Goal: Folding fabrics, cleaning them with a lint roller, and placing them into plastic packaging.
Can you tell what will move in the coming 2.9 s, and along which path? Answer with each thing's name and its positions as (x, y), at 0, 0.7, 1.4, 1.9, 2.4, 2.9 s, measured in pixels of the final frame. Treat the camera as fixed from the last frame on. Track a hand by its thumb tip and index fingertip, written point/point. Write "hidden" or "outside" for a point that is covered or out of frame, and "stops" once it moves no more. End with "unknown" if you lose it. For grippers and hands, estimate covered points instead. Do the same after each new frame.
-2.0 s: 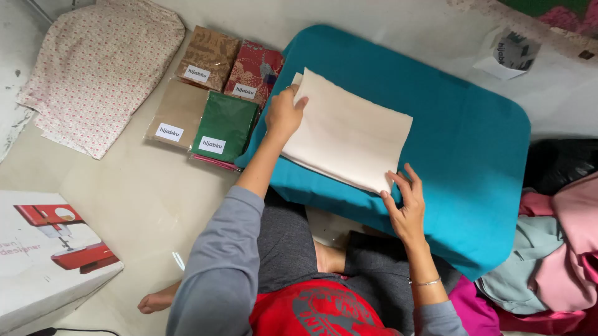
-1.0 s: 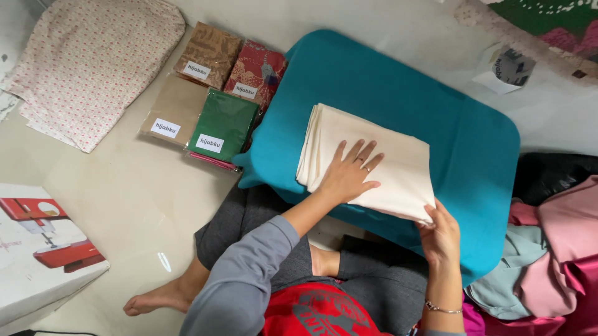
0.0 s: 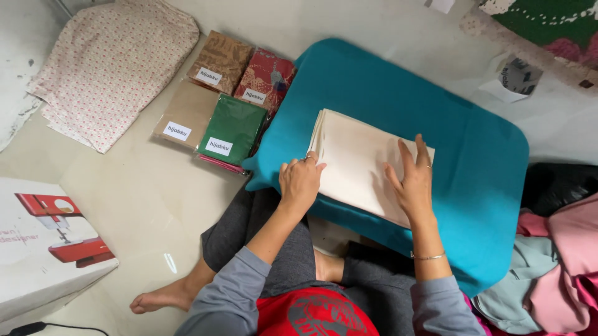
cream folded fabric: (369, 166) (368, 166) (340, 156) (343, 153) (406, 176) (404, 172)
left hand: (325, 166)/(314, 165) (380, 172)/(375, 147) (321, 164)/(306, 147) (339, 159)/(321, 134) (383, 158)/(397, 143) (363, 177)/(376, 162)
right hand: (387, 162)/(400, 140) (403, 201)/(416, 187) (343, 190)/(353, 165) (342, 189)/(357, 159) (433, 183)/(438, 167) (409, 213)/(415, 191)

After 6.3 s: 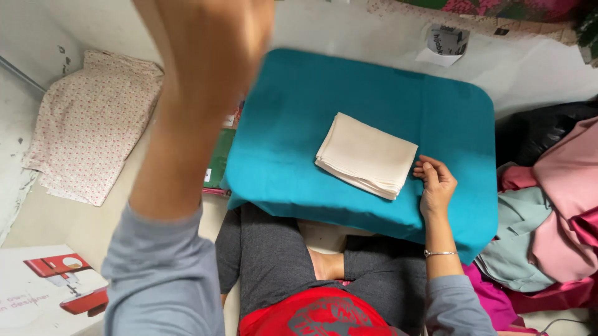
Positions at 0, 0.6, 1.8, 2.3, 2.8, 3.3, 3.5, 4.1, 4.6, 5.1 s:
cream folded fabric: (367, 156) (367, 156) (367, 156) (367, 156) (365, 152) (368, 145) (370, 145) (389, 175) (340, 198) (333, 206)
clear plastic bag: hidden (344, 205) (329, 161) (277, 163) (279, 147) (280, 145) (278, 147) (268, 144) (281, 145) (286, 137)
left hand: outside/(231, 28) (295, 187)/(299, 196) (280, 165)/(280, 160) (231, 155)/(252, 145) (277, 149)/(262, 128) (290, 200)/(288, 187) (287, 196)/(285, 190) (289, 192)/(292, 190) (301, 182)/(306, 177) (309, 172)/(309, 168)
right hand: (425, 163)/(422, 157) (459, 199)/(377, 167) (378, 183)/(382, 181) (312, 216)/(308, 214) (364, 185)/(362, 169) (378, 150)/(377, 140) (378, 147)/(379, 142) (405, 181)/(405, 177) (360, 207)/(358, 202) (357, 210)/(352, 207)

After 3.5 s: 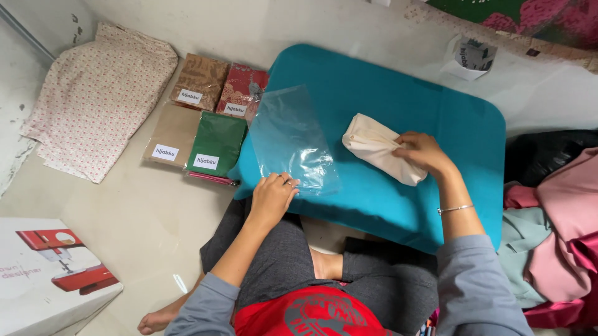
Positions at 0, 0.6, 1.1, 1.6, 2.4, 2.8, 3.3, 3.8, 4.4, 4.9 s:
cream folded fabric: (385, 149) (407, 180) (359, 198) (350, 205) (362, 187) (365, 167) (376, 171) (373, 168) (359, 166) (369, 170)
clear plastic bag: (293, 142) (285, 137) (298, 140) (305, 131) (308, 145) (321, 124) (320, 122) (321, 114) (321, 110) (317, 121)
left hand: (297, 191)/(295, 185) (301, 188)/(304, 186) (314, 179)/(319, 175) (325, 169)/(325, 166) (327, 182)/(327, 179) (332, 163)/(334, 146) (324, 161)/(334, 153) (328, 150)/(302, 138) (349, 140)/(328, 118) (346, 143)/(341, 144)
right hand: (393, 152)/(394, 147) (422, 188)/(422, 183) (376, 209)/(375, 204) (372, 212)/(367, 208) (372, 197)/(373, 191) (375, 182)/(377, 174) (346, 171)/(346, 157) (339, 157)/(341, 148) (367, 157)/(368, 147) (408, 170)/(400, 168)

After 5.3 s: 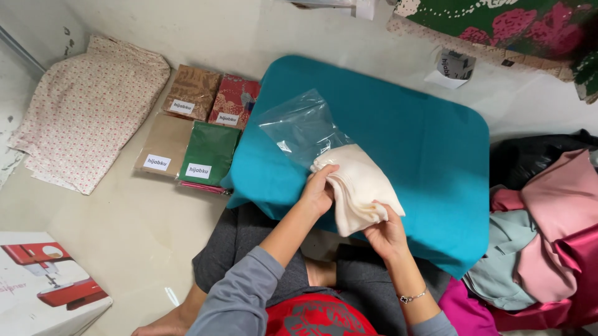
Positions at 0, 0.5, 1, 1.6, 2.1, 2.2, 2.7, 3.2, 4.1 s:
cream folded fabric: (359, 187) (366, 197) (369, 202) (362, 204) (361, 192) (357, 187) (348, 185) (345, 185) (338, 175)
clear plastic bag: (308, 133) (314, 146) (322, 150) (320, 159) (324, 160) (328, 163) (333, 167) (331, 168) (327, 162)
left hand: (340, 163)/(335, 166) (353, 185)/(352, 183) (357, 195)/(354, 191) (356, 197)/(351, 195) (359, 200)/(356, 197) (360, 204)/(357, 202) (351, 196)/(351, 201) (349, 195)/(355, 201) (350, 197)/(345, 195)
right hand: (376, 202)/(367, 196) (383, 215)/(380, 205) (389, 224)/(388, 218) (376, 221)/(375, 219) (372, 207)/(379, 200) (370, 204)/(377, 196) (370, 218)/(410, 181) (357, 220)/(351, 211) (343, 211)/(337, 186)

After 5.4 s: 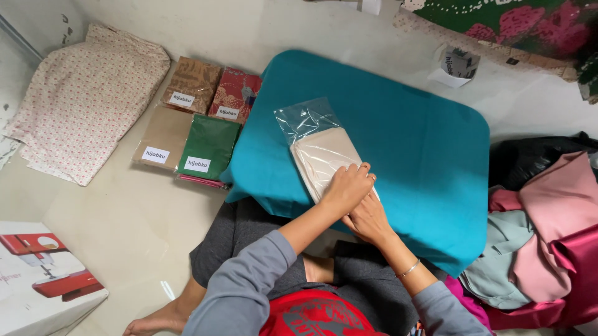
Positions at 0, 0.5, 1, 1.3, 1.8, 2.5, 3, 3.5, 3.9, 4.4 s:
cream folded fabric: (331, 166) (327, 156) (328, 155) (328, 154) (319, 128) (316, 126) (319, 128) (318, 132) (318, 158) (316, 173)
clear plastic bag: (323, 152) (324, 146) (326, 142) (325, 141) (319, 141) (316, 141) (318, 144) (317, 146) (319, 153) (334, 173)
left hand: (371, 176)/(368, 180) (361, 173)/(360, 172) (323, 205)/(302, 177) (310, 199)/(303, 176) (310, 200)/(298, 179) (316, 200)/(307, 186) (313, 205)/(315, 186) (299, 181)/(308, 174) (292, 114)/(306, 100) (377, 142)/(377, 144)
right hand: (338, 211)/(337, 192) (324, 202)/(325, 182) (320, 194)/(314, 165) (320, 189)/(314, 162) (312, 161)/(307, 135) (299, 168)/(296, 144) (371, 182)/(352, 181) (353, 185)/(349, 178) (381, 161)/(372, 156) (390, 196)/(385, 196)

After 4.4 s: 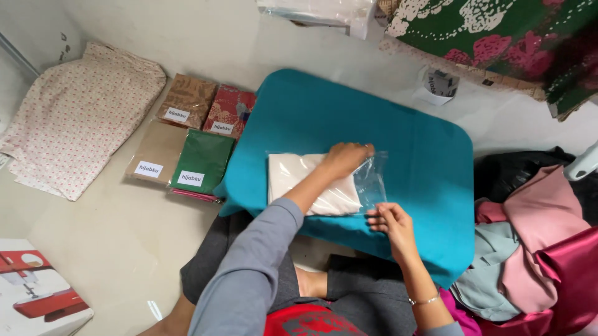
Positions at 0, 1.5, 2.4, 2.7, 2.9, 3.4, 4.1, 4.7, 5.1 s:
clear plastic bag: (327, 184) (326, 178) (326, 178) (319, 177) (319, 178) (319, 178) (316, 180) (317, 188) (319, 193)
white hijabku label card: hidden hidden hidden hidden hidden hidden (452, 101) (346, 198) (333, 195)
left hand: (368, 154)/(368, 156) (311, 177)/(311, 152) (330, 184)/(322, 153) (367, 227)/(373, 208) (366, 228)/(371, 208) (355, 226)/(371, 216) (360, 205)/(363, 208) (376, 215)/(379, 215) (378, 229)/(381, 233)
right hand: (381, 207)/(377, 207) (314, 182)/(319, 158) (432, 88)/(447, 92) (432, 86)/(448, 87) (429, 89)/(448, 79) (426, 86)/(450, 78) (458, 97)/(462, 119) (343, 197)/(345, 194) (337, 200)/(343, 179)

